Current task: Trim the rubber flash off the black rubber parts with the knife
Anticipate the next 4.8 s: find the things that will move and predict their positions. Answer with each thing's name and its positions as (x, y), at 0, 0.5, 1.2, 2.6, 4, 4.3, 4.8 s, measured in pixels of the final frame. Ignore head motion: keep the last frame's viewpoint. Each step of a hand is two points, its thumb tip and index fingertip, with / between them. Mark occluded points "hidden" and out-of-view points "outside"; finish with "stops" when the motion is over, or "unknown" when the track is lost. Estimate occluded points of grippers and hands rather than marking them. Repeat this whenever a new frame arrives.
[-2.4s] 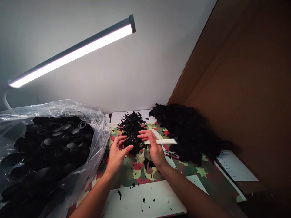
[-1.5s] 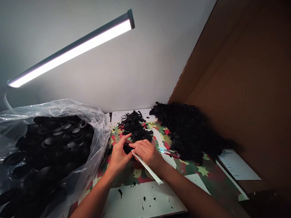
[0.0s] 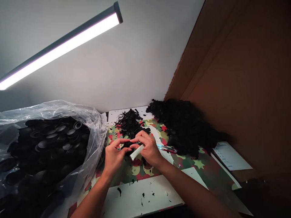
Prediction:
white craft knife: (137, 152) (154, 124) (133, 161) (128, 149) (155, 149) (151, 152) (158, 137)
black round rubber part: (127, 146) (131, 150) (128, 148) (130, 152) (128, 141) (128, 141) (124, 139)
left hand: (127, 148)/(130, 143) (131, 148)/(134, 150) (130, 147)/(131, 146) (126, 143)/(131, 147) (126, 141)/(122, 136) (128, 143)/(124, 138) (124, 141)/(121, 135)
right hand: (131, 143)/(130, 143) (142, 128)/(143, 135) (135, 149)/(132, 156) (139, 145)/(132, 149) (138, 140)/(138, 141) (136, 142)/(137, 146) (147, 130)/(145, 132)

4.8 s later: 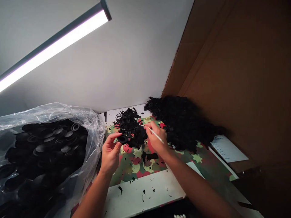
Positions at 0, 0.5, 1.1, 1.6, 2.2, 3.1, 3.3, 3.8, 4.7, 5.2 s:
white craft knife: (156, 134) (128, 155) (130, 161) (131, 173) (143, 147) (142, 142) (144, 138) (134, 173) (156, 144) (144, 161)
black round rubber part: (122, 139) (125, 140) (124, 143) (126, 145) (128, 141) (125, 146) (119, 152) hidden hidden hidden
black round rubber part: hidden hidden hidden hidden (130, 178) (130, 178) (130, 178) (132, 178) (124, 146) (122, 147)
left hand: (122, 141)/(119, 135) (122, 137)/(119, 134) (129, 144)/(128, 136) (121, 135)/(124, 141) (133, 145)/(128, 136) (131, 147)/(130, 143) (120, 155)/(124, 150) (54, 141)/(52, 134) (132, 147)/(124, 133) (128, 149)/(122, 132)
right hand: (145, 128)/(143, 131) (128, 144)/(126, 136) (131, 143)/(132, 148) (125, 154)/(129, 157) (130, 140)/(131, 146) (136, 137)/(140, 140) (138, 136)/(142, 141) (133, 179)/(129, 170) (138, 138)/(132, 141) (129, 151)/(125, 150)

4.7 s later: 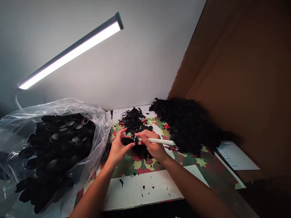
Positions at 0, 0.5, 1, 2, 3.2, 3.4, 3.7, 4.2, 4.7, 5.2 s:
white craft knife: (158, 141) (146, 156) (142, 155) (159, 132) (147, 155) (144, 153) (158, 134) (149, 141) (150, 145) (145, 146)
left hand: (135, 143)/(128, 130) (131, 144)/(127, 128) (131, 145)/(126, 127) (130, 142)/(122, 144) (135, 143)/(124, 144) (135, 144)/(124, 146) (130, 140)/(122, 141) (132, 142)/(130, 133) (133, 144)/(131, 134) (132, 145)/(130, 131)
right hand: (141, 134)/(135, 137) (132, 145)/(128, 144) (133, 141)/(129, 142) (156, 123)/(155, 126) (133, 146)/(129, 147) (139, 137)/(136, 141) (144, 133)/(148, 136) (136, 144)/(142, 146) (136, 141)/(139, 146) (138, 136)/(134, 138)

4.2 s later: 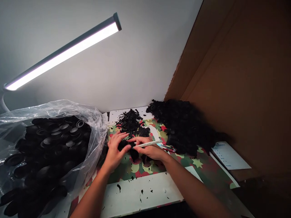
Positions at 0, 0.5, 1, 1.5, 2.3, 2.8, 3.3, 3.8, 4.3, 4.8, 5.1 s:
white craft knife: (148, 144) (149, 148) (143, 149) (152, 138) (149, 147) (150, 140) (140, 135) (147, 131) (146, 131) (138, 131) (136, 132)
black round rubber part: (124, 145) (125, 146) (125, 146) (124, 145) (120, 142) (117, 142) (124, 143) (129, 141) (131, 138) (129, 139) (130, 141)
left hand: (130, 145)/(128, 136) (131, 148)/(129, 137) (130, 149)/(128, 134) (128, 146)/(126, 144) (129, 144)/(121, 139) (124, 143)/(116, 139) (127, 141)/(122, 141) (137, 144)/(134, 136) (136, 141)/(133, 135) (135, 142)/(133, 136) (136, 141)/(133, 138)
right hand: (135, 147)/(140, 150) (134, 144)/(137, 149) (136, 139)/(132, 140) (136, 141)/(141, 144) (134, 141)/(135, 145) (142, 135)/(141, 138) (130, 140)/(131, 138) (134, 140)/(134, 137) (134, 138)/(136, 138) (132, 134)/(134, 139) (136, 135)/(136, 139)

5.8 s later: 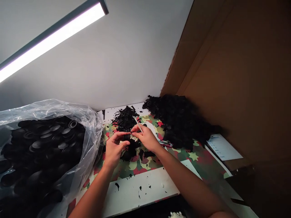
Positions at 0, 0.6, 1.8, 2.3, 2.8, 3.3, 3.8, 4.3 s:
white craft knife: (138, 125) (141, 128) (150, 125) (150, 121) (142, 128) (137, 136) (127, 146) (123, 161)
black round rubber part: (127, 137) (127, 137) (127, 139) (117, 135) (124, 139) (126, 140) (125, 141) (114, 130)
left hand: (130, 141)/(128, 135) (131, 141)/(126, 135) (127, 142)/(121, 139) (119, 136)/(115, 135) (130, 144)/(122, 129) (130, 143)/(129, 136) (130, 143)/(129, 141) (117, 127)/(118, 129)
right hand: (132, 132)/(133, 132) (131, 133)/(135, 139) (138, 129)/(140, 131) (140, 126)/(144, 130) (132, 134)/(132, 134) (129, 139)/(129, 141) (134, 143)/(127, 144) (128, 148)/(129, 152)

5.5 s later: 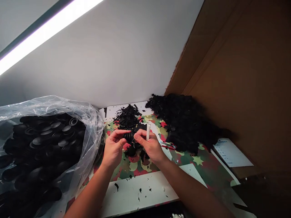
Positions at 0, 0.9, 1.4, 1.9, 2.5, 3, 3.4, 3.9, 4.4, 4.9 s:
white craft knife: (148, 131) (140, 135) (142, 133) (142, 132) (145, 127) (139, 129) (139, 137) (139, 139) (142, 134) (136, 130)
black round rubber part: (131, 151) (131, 151) (129, 139) (127, 139) (133, 140) (131, 139) (127, 138) (126, 140) (127, 140) (130, 141)
left hand: (127, 139)/(126, 133) (67, 137)/(75, 129) (136, 147)/(129, 132) (135, 144)/(128, 132) (136, 143)/(134, 136) (134, 141)/(132, 136) (129, 138)/(129, 132) (132, 145)/(130, 137) (129, 142)/(128, 138) (132, 142)/(133, 140)
right hand: (134, 134)/(136, 142) (135, 143)/(133, 143) (130, 142)/(133, 140) (131, 138)/(133, 137) (134, 131)/(139, 137) (135, 131)/(138, 136) (130, 137)/(128, 135) (135, 138)/(132, 144) (130, 141)/(131, 137) (138, 135)/(135, 138)

